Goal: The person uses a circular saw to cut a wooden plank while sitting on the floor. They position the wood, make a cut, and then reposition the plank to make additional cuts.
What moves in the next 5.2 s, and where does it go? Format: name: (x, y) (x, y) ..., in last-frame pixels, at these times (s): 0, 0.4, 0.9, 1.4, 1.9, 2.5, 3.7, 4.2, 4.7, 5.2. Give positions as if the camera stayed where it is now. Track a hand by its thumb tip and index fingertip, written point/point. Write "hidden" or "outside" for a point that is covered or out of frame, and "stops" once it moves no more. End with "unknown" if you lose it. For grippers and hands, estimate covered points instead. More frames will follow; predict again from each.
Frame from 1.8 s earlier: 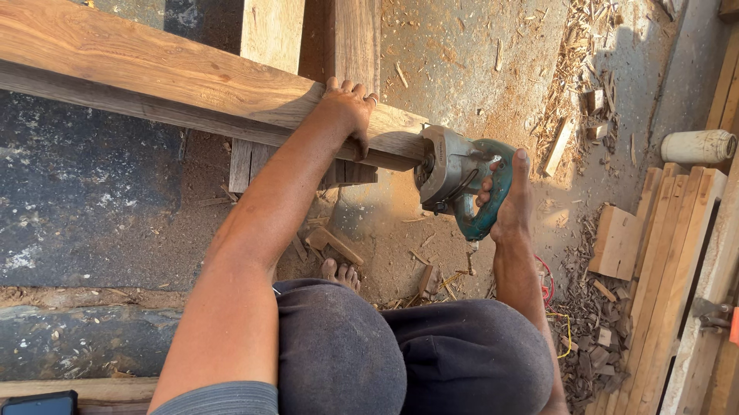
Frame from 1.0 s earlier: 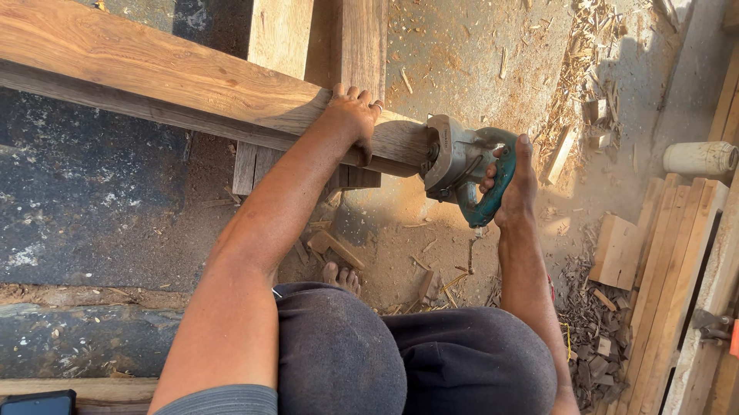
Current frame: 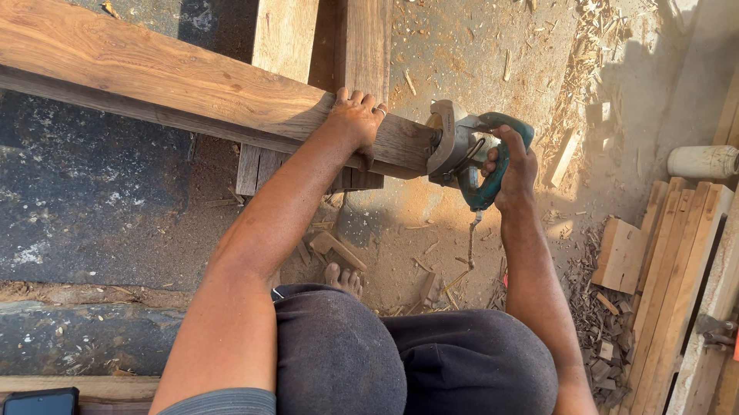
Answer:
teal and gray circular saw: (473, 152) (474, 149) (472, 146) (472, 148) (470, 165) (449, 249) (436, 262) (431, 262) (448, 257) (485, 220)
long thick wooden plank: (214, 91) (211, 91) (210, 92) (211, 96) (211, 102) (225, 105) (264, 64) (241, 120) (255, 107) (253, 105)
left hand: (367, 177)/(384, 104) (369, 179)/(384, 105) (366, 179)/(382, 106) (365, 180)/(381, 107) (353, 177)/(381, 113) (352, 178)/(374, 113) (320, 135)/(351, 70) (349, 169)/(354, 111) (357, 172)/(355, 111) (364, 174)/(362, 110)
right hand: (505, 127)/(495, 131) (500, 126)/(494, 128) (498, 124)/(492, 126) (497, 129)/(494, 131) (500, 152)/(493, 153) (482, 238)/(475, 237) (468, 246)/(456, 249) (463, 246)/(452, 247) (481, 241)/(471, 240) (513, 211)/(513, 201)

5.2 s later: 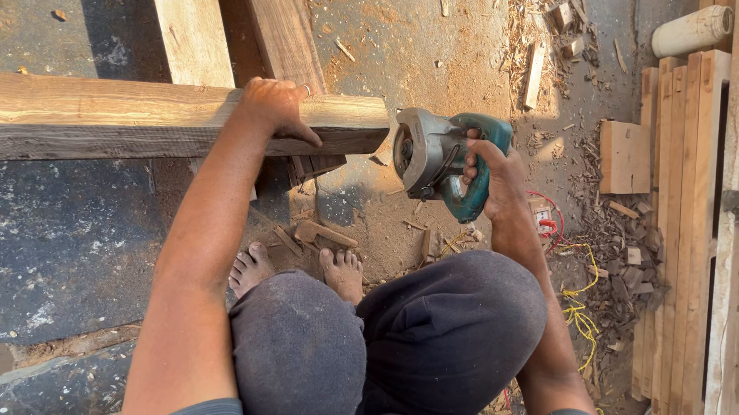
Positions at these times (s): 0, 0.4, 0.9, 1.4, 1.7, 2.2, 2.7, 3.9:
teal and gray circular saw: (449, 160) (444, 163) (441, 163) (441, 157) (440, 154) (439, 148) (440, 158) (448, 175)
long thick wooden plank: (194, 120) (193, 120) (191, 121) (185, 121) (181, 123) (179, 125) (181, 118) (219, 93)
left hand: (324, 153)/(305, 91) (323, 156)/(306, 92) (322, 157)/(307, 93) (322, 158)/(310, 92) (321, 158)/(312, 96) (320, 158)/(311, 99) (327, 145)/(312, 86) (316, 141)/(324, 72)
right hand: (472, 143)/(472, 133) (468, 152)/(466, 138) (465, 152)/(462, 139) (462, 144)/(461, 133) (461, 139)/(461, 132) (460, 134)/(460, 128) (463, 149)/(461, 135) (476, 168)/(473, 158)

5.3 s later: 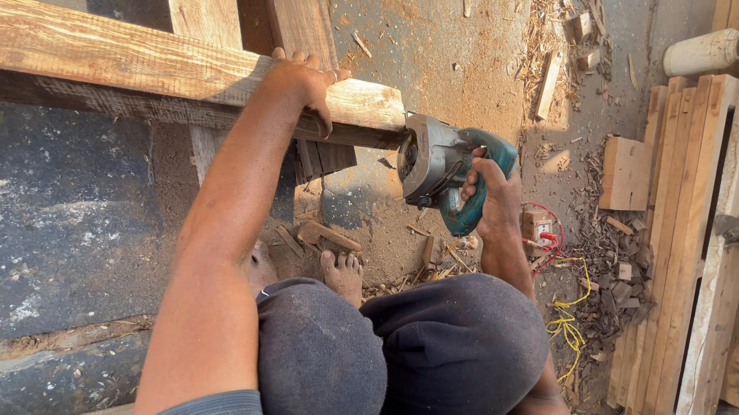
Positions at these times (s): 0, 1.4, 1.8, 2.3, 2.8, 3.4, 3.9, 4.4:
teal and gray circular saw: (453, 168) (444, 156) (441, 151) (442, 154) (448, 177) (459, 181) stops
long thick wooden plank: (202, 83) (177, 85) (176, 91) (174, 91) (197, 101) (223, 109) (235, 126) (251, 118)
left hand: (327, 146)/(347, 73) (322, 151)/(350, 81) (319, 156)/(352, 87) (320, 156)/(351, 87) (305, 157)/(336, 86) (270, 156)/(300, 79) (262, 171)/(300, 108) (279, 163)/(310, 100)
right hand: (478, 162)/(478, 153) (469, 145)/(469, 144) (463, 143)/(462, 137) (466, 146)/(463, 136) (489, 168)/(482, 168) (505, 188)/(493, 191) (495, 199)/(478, 199) (501, 195)/(490, 197)

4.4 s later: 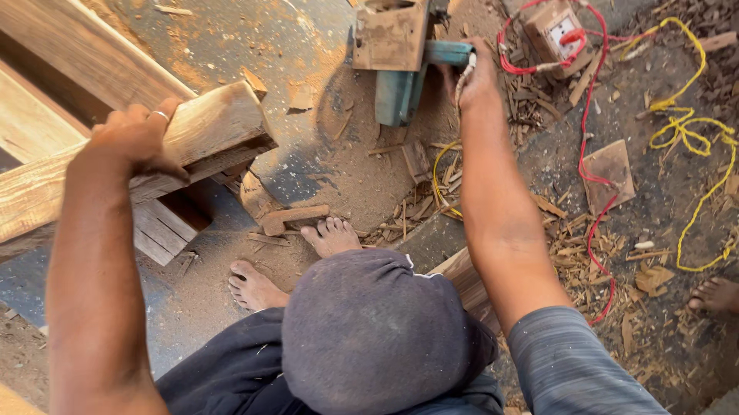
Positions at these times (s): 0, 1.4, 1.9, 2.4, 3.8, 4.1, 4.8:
teal and gray circular saw: (401, 53) (263, 162) (259, 152) (271, 135) hidden (368, 86) (368, 86)
long thick wooden plank: (133, 167) (95, 162) (93, 166) (90, 171) (165, 160) (139, 178) (46, 192)
left hand: (192, 184)/(178, 101) (221, 146)/(205, 68) (226, 114)/(214, 64) (227, 116)/(219, 68) (201, 176)/(168, 115) (198, 149)/(196, 126) (133, 190)/(93, 210)
right hand: (467, 22)/(456, 35) (343, 104)/(342, 79) (337, 88)/(341, 68) (335, 72)/(336, 54) unknown

